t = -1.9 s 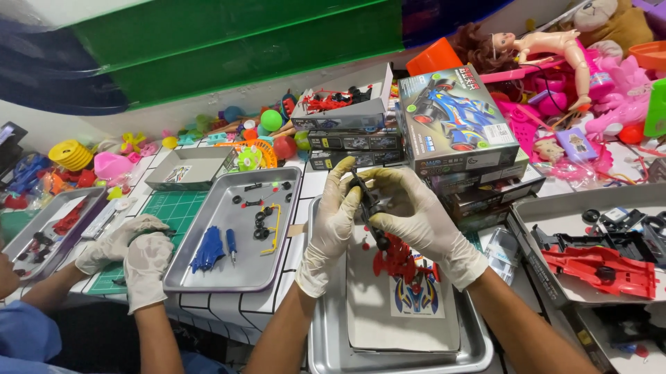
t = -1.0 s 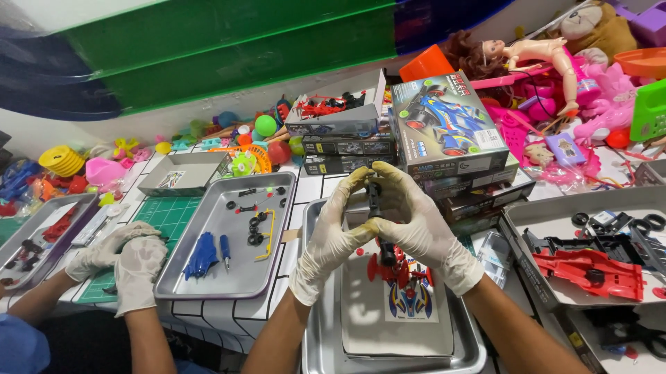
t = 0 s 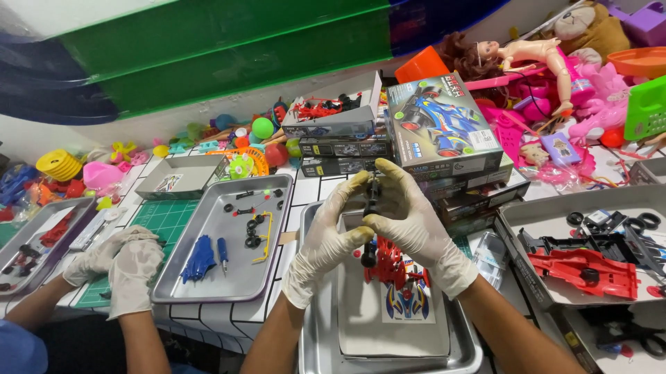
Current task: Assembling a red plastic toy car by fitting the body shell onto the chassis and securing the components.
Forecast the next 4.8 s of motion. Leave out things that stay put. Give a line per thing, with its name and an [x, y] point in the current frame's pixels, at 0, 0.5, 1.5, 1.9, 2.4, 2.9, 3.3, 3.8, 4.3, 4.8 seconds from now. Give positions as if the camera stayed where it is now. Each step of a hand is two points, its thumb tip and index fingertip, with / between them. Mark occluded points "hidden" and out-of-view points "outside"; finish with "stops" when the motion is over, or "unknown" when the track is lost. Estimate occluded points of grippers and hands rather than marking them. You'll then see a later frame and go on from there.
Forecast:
left hand: [378, 236]/[364, 172] [363, 205]/[360, 190] [366, 206]/[348, 172] [365, 206]/[344, 171] [360, 204]/[339, 169] stops
right hand: [355, 222]/[376, 161] [371, 202]/[385, 159] [379, 197]/[380, 177] [380, 204]/[393, 174] [388, 188]/[391, 170] [384, 199]/[389, 166] [380, 207]/[396, 170] [386, 202]/[388, 165] [380, 198]/[391, 167] [390, 191]/[396, 163]

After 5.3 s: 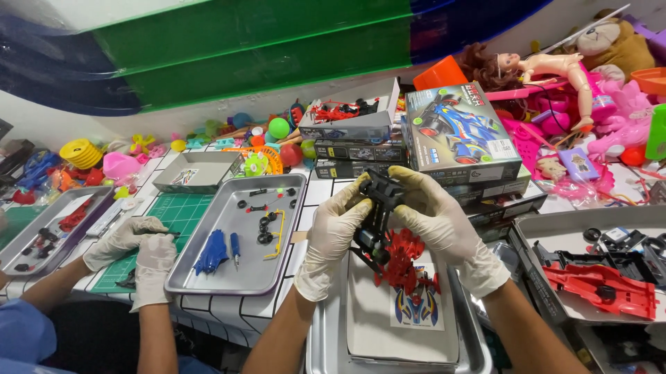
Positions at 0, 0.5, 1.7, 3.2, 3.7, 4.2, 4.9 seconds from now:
black toy car chassis: [376, 216] [385, 229] [406, 207] [392, 212] [344, 185] [323, 178] [325, 181]
left hand: [374, 202]/[368, 178] [383, 214]/[368, 173] [415, 258]/[399, 189] [390, 214]/[393, 204] [340, 183]/[343, 176] [323, 188]/[312, 177] [329, 184]/[316, 171]
right hand: [386, 208]/[391, 167] [383, 219]/[380, 174] [403, 195]/[421, 151] [407, 187]/[403, 183] [398, 212]/[392, 203] [396, 279]/[390, 225] [394, 245]/[387, 225]

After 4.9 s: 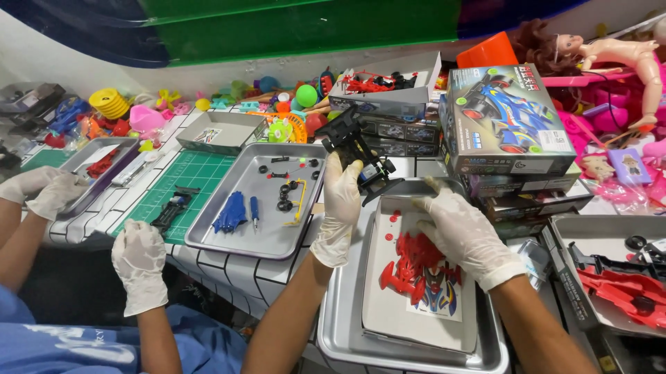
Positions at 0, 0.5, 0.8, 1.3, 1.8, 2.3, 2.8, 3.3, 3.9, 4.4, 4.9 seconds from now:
black toy car chassis: [356, 154] [342, 151] [286, 139] [319, 141] [311, 136] [328, 139] [367, 156] [376, 163] [368, 158] [370, 160] [376, 167]
red toy car body shell: [414, 266] [414, 266] [414, 266] [414, 266] [414, 266] [414, 266] [402, 277] [438, 262] [412, 180] [407, 175] [409, 175]
shallow cardboard box with sticker sheet: [419, 272] [431, 269] [427, 269] [422, 243] [419, 214] [402, 261] [397, 276] stops
left hand: [359, 157]/[348, 142] [346, 159]/[328, 146] [306, 152]/[280, 141] [323, 149]/[316, 136] [321, 152]/[308, 136] [325, 152]/[314, 136] [375, 167]/[373, 143] [378, 181]/[383, 155] [378, 170]/[380, 145] [389, 172]/[390, 151] [388, 176]/[389, 158]
right hand: [418, 227]/[414, 206] [432, 198]/[433, 195] [431, 199]/[434, 189] [430, 169]/[432, 160] [422, 122]/[422, 121] [405, 208]/[414, 204] [408, 256]/[415, 238] [409, 242]/[405, 217] [435, 193]/[448, 184] [421, 197]/[435, 162] [407, 217]/[424, 164]

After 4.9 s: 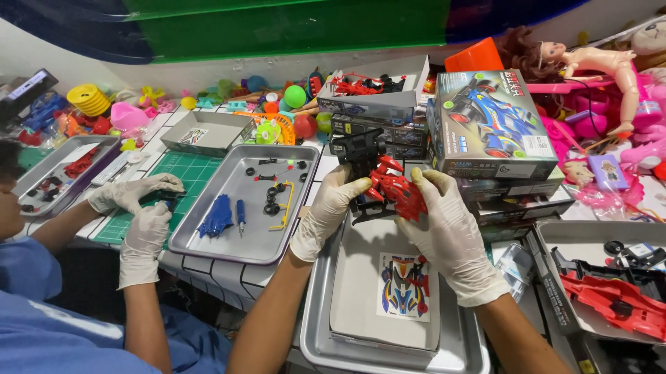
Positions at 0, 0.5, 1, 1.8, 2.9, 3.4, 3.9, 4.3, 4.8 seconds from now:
black toy car chassis: [364, 171] [368, 170] [375, 176] [377, 179] [379, 194] [347, 171] [359, 171] [374, 185] [379, 185]
red toy car body shell: [396, 188] [393, 182] [392, 190] [393, 189] [379, 186] [347, 163] [358, 166] [373, 175] [378, 178]
small red plastic clip: hidden hidden hidden hidden hidden hidden [412, 248] [408, 205] [403, 203]
left hand: [377, 181]/[378, 163] [379, 177]/[383, 150] [390, 201]/[387, 168] [395, 202]/[391, 169] [395, 188]/[390, 178] [356, 160]/[350, 149] [373, 168]/[364, 152] [384, 180]/[381, 167] [391, 187]/[386, 168]
right hand: [396, 222]/[413, 169] [389, 220]/[421, 168] [385, 234]/[412, 180] [383, 227]/[411, 170] [385, 228]/[395, 176] [399, 281]/[397, 261] [397, 233]/[392, 224] [408, 211]/[408, 198] [405, 209]/[406, 202]

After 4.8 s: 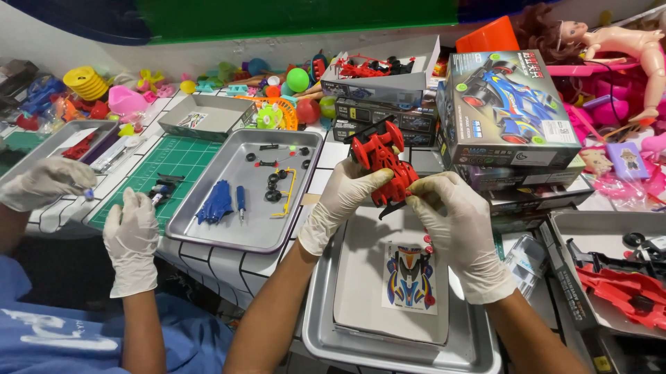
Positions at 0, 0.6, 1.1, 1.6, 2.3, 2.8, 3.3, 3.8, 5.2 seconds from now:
black toy car chassis: [385, 171] [387, 173] [395, 182] [386, 179] [381, 182] [381, 182] [384, 183] [388, 182] [381, 168]
red toy car body shell: [385, 163] [389, 168] [400, 176] [390, 174] [389, 173] [390, 173] [391, 175] [392, 174] [382, 155]
left hand: [398, 174]/[393, 154] [405, 178]/[395, 158] [403, 190]/[394, 163] [404, 182]/[395, 161] [401, 181]/[395, 149] [391, 179]/[389, 149] [392, 178]/[401, 157] [404, 182]/[403, 162] [400, 163]/[390, 150]
right hand: [412, 197]/[413, 190] [419, 190]/[413, 180] [394, 219]/[414, 166] [393, 216]/[407, 171] [396, 216]/[405, 164] [393, 216]/[408, 158] [389, 220]/[404, 161] [390, 215]/[404, 168] [403, 199]/[407, 183]

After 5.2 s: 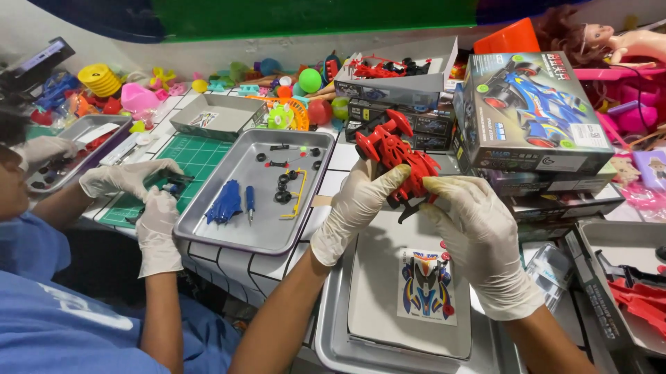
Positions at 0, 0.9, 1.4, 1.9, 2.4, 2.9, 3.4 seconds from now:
black toy car chassis: [399, 169] [401, 171] [401, 171] [398, 169] [409, 173] [416, 175] [416, 174]
red toy car body shell: [400, 156] [401, 156] [401, 156] [397, 153] [410, 162] [417, 166] [417, 164]
left hand: [418, 165]/[407, 152] [420, 167]/[414, 153] [422, 165]/[414, 150] [410, 160]/[402, 143] [418, 180]/[420, 152] [423, 187]/[427, 158] [421, 182]/[422, 159]
right hand: [422, 203]/[428, 186] [419, 201]/[428, 188] [422, 199]/[432, 183] [424, 201]/[427, 186] [432, 202]/[459, 154] [432, 204]/[439, 162] [436, 200]/[439, 155]

